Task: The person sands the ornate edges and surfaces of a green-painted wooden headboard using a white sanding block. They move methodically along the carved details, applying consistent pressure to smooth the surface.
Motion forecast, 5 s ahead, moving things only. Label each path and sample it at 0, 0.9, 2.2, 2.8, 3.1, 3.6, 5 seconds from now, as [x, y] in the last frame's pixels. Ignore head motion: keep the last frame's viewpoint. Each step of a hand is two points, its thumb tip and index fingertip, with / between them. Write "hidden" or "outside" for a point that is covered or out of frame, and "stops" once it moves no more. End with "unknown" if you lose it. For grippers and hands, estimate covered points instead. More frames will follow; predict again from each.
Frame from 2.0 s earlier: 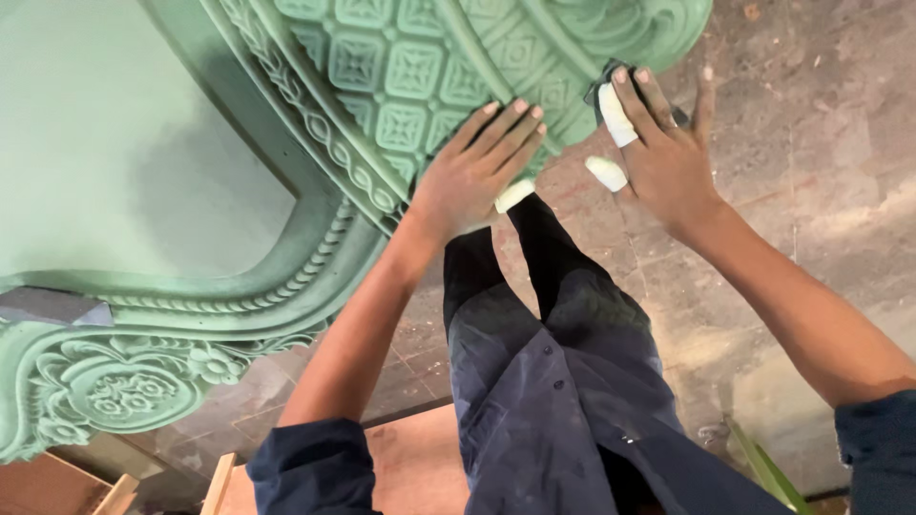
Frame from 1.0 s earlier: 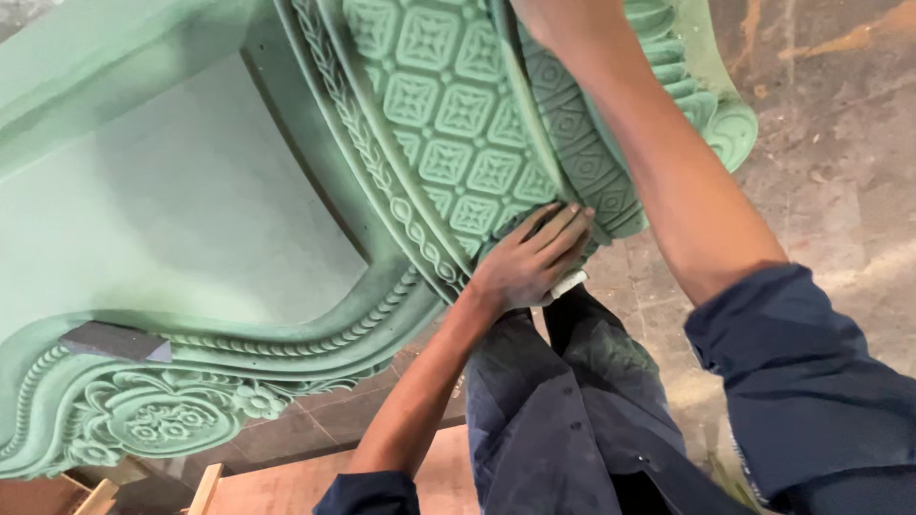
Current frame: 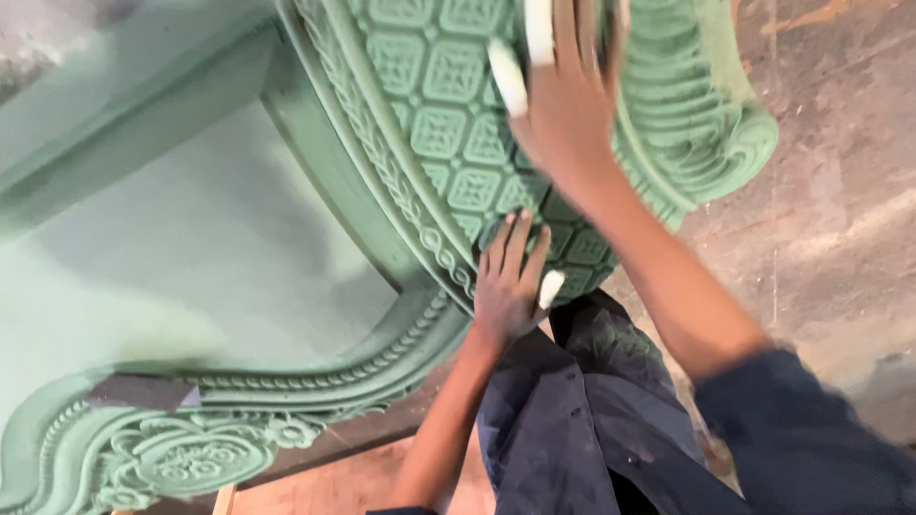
dark folded sandpaper piece: hidden [617, 185] [669, 213] [597, 178] [610, 174] [605, 177] [594, 170]
small worn gray sandpaper piece: [504, 232] [477, 217] [548, 225] [530, 196] [532, 167] [541, 166] hidden
left hand: [556, 274]/[543, 231] [534, 252]/[511, 208] [583, 264]/[572, 218] [529, 214]/[534, 187] [533, 186]/[530, 175] [529, 189]/[537, 170] [502, 177]/[512, 165]
right hand: [501, 47]/outside [562, 223]/[581, 159] [676, 260]/[681, 214] [602, 200]/[605, 177] [609, 185]/[617, 162] [596, 185]/[619, 169] [584, 174]/[608, 155]

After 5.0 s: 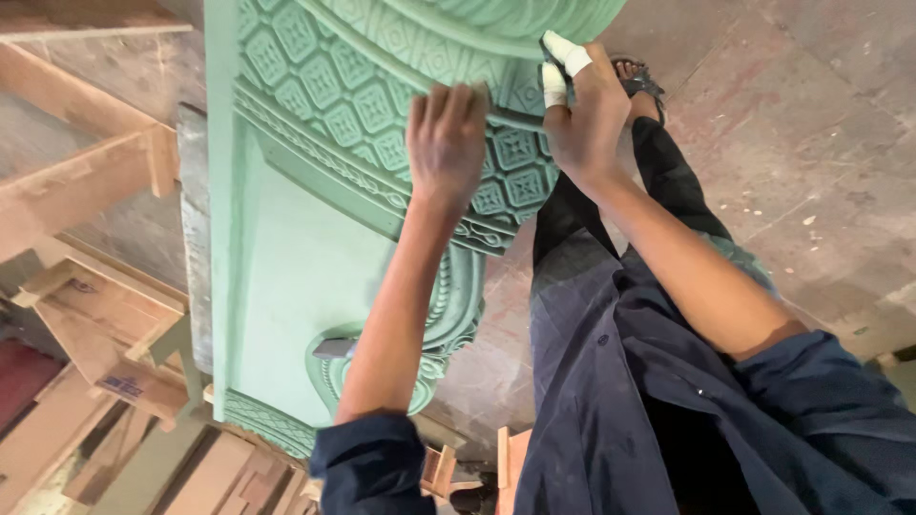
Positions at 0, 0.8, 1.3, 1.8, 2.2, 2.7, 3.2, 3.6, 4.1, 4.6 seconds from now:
dark folded sandpaper piece: [551, 57] [551, 58] [542, 65] [547, 75] [547, 76] hidden hidden hidden hidden hidden
small worn gray sandpaper piece: hidden [397, 113] [434, 69] [444, 97] hidden hidden hidden hidden [359, 28] hidden
left hand: [477, 116]/[479, 100] [440, 118]/[454, 96] [455, 66]/[428, 76] [455, 100]/[442, 97] [434, 62]/[414, 66] [413, 49]/[396, 45] [398, 117]/[397, 90] [419, 68]/[412, 57] [369, 32]/[356, 31] [382, 37]/[383, 14]
right hand: [548, 66]/[551, 35] [547, 73]/[553, 37] [537, 73]/[541, 41] [540, 78]/[545, 46] [541, 76]/[546, 45] [519, 108]/[505, 60] [519, 105]/[508, 70] [519, 112]/[506, 67] [521, 99]/[508, 58] [527, 103]/[514, 60]

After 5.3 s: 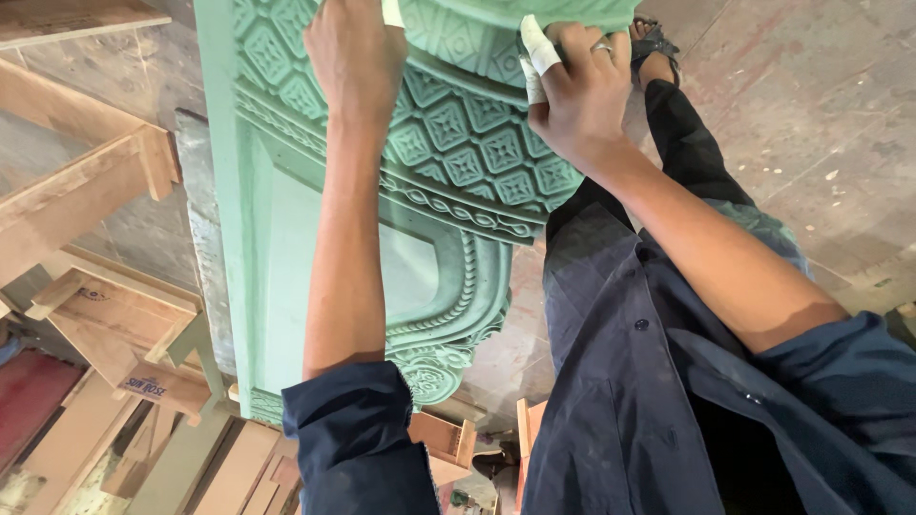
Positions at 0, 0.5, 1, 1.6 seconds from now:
left hand: [374, 19]/[373, 7] [366, 11]/outside [356, 29]/[359, 8] [336, 19]/outside
right hand: [542, 66]/[531, 26] [537, 66]/[528, 30] [460, 67]/[443, 44] [455, 32]/outside

